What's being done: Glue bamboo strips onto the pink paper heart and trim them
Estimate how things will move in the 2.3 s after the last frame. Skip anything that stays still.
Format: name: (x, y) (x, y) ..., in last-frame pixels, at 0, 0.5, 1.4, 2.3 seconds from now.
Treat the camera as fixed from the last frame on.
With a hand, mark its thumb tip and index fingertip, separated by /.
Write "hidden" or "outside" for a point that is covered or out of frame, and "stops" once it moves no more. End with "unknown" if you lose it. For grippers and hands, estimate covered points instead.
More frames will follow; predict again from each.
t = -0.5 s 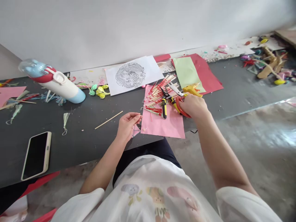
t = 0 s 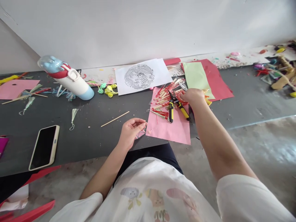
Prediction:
scissors with red and yellow handles: (184, 92) (184, 95) (184, 104) (184, 104)
tiny bamboo piece: (146, 124) (149, 129) (153, 155) (160, 151)
left hand: (146, 124)/(144, 122) (148, 132)/(147, 128) (154, 156)/(151, 149) (160, 150)/(159, 151)

